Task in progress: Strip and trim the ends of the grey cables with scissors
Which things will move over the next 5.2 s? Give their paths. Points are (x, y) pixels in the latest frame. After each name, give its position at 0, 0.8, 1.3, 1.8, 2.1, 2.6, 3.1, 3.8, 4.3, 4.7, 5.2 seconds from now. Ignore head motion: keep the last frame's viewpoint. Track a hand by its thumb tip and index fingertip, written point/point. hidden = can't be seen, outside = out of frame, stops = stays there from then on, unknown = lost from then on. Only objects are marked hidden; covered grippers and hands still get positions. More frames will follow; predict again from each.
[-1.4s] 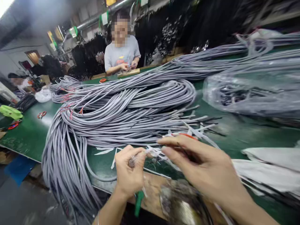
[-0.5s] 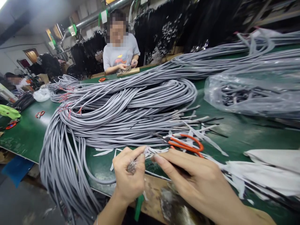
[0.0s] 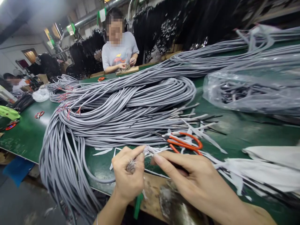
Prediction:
grey cable with stripped end: (131, 166) (138, 167) (134, 165) (138, 170) (132, 164) (129, 159) (138, 169) (126, 156) (133, 163) (135, 156) (124, 163)
orange-handled scissors: (181, 142) (181, 142) (181, 142) (181, 142) (181, 142) (181, 142) (181, 142) (181, 142) (181, 142) (176, 141) (176, 170)
thin metal pick: (172, 164) (173, 157) (182, 164) (174, 162) (171, 159) (172, 161) (171, 152) (182, 166) (172, 149) hidden hidden
left hand: (141, 152)/(149, 146) (152, 161)/(157, 166) (147, 158)/(153, 171) (150, 163)/(154, 170) (143, 156)/(148, 161) (140, 150)/(148, 161) (154, 164)/(158, 170) (131, 150)/(139, 154) (127, 155)/(135, 161) (141, 156)/(141, 149) (128, 162)/(133, 172)
right hand: (153, 154)/(161, 175) (154, 156)/(170, 172) (170, 157)/(156, 159) (166, 155)/(158, 162) (160, 157)/(157, 165) (157, 152)/(147, 151) (148, 155)/(167, 168) (162, 154)/(164, 166) (148, 143)/(158, 157) (187, 147)/(180, 145) (157, 153)/(166, 159)

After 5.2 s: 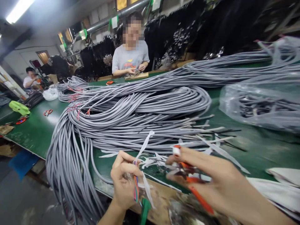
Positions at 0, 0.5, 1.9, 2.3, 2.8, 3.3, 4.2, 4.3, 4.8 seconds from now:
grey cable with stripped end: (134, 167) (137, 169) (144, 170) (137, 158) (143, 163) (149, 166) (153, 171) (154, 172) (147, 163)
orange-handled scissors: (191, 181) (177, 184) (192, 159) (206, 141) (219, 149) stops
thin metal pick: hidden hidden hidden hidden hidden (164, 165) (162, 176) (162, 177) (161, 182)
left hand: (138, 167)/(143, 178) (145, 175)/(148, 187) (160, 170)/(146, 158) (144, 161)/(141, 152) (145, 166)/(148, 161) (152, 169)/(153, 160) (156, 171)/(160, 168) (157, 172)/(161, 171) (153, 160)/(153, 158)
right hand: (170, 161)/(179, 169) (149, 176)/(170, 184) (164, 148)/(176, 159) (202, 140)/(204, 142) (177, 159)/(171, 163) (173, 160)/(169, 163) (169, 159)/(168, 167) (165, 162)/(166, 173) (159, 170)/(163, 180)

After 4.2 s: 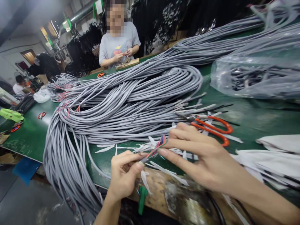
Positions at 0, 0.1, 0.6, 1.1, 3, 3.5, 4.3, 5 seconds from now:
grey cable with stripped end: (144, 161) (145, 162) (138, 153) (132, 154) (140, 149) (137, 153) (136, 152) (143, 152)
thin metal pick: (152, 164) (152, 166) (152, 171) (160, 150) (168, 157) (162, 156) (179, 155) (177, 149)
left hand: (146, 160)/(151, 157) (147, 162)/(153, 159) (144, 150)/(145, 147) (129, 139)/(141, 143) (138, 150)/(140, 147) (137, 155)/(133, 138) (140, 149)/(150, 154) (147, 150)/(148, 156)
right hand: (157, 147)/(158, 154) (153, 151)/(157, 160) (148, 160)/(154, 168) (141, 154)/(146, 151) (147, 151)/(165, 167) (141, 152)/(165, 161) (148, 147)/(156, 158) (150, 143)/(148, 144)

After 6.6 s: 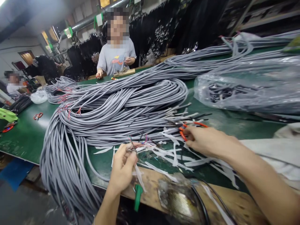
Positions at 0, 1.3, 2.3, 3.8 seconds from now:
grey cable with stripped end: (132, 151) (131, 153) (122, 157) (125, 162)
orange-handled scissors: (187, 129) (187, 119) (168, 137) (159, 172)
left hand: (138, 150)/(142, 147) (139, 154)/(142, 149) (125, 150)/(129, 153) (133, 157)/(135, 162)
right hand: (185, 138)/(188, 138) (183, 121)/(185, 121) (158, 135)/(158, 131) (154, 154)/(159, 167)

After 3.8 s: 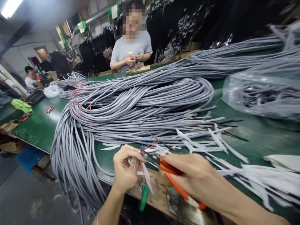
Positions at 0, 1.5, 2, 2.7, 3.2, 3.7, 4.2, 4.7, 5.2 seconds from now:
orange-handled scissors: (172, 175) (231, 140) stops
right hand: (168, 156)/(173, 171) (166, 146)/(168, 149) unknown

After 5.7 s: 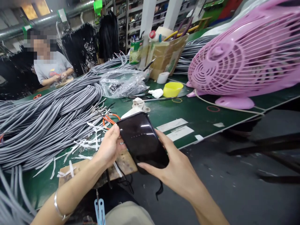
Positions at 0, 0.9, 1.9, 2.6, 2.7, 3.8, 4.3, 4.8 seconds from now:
black smartphone: (143, 142) (143, 143) (139, 142) (138, 142) (138, 143) hidden (173, 117) (187, 112)
left hand: (122, 120)/(128, 126) (117, 124)/(128, 125) stops
right hand: (140, 158)/(148, 129) (152, 158)/(149, 132) (133, 159)/(158, 135) stops

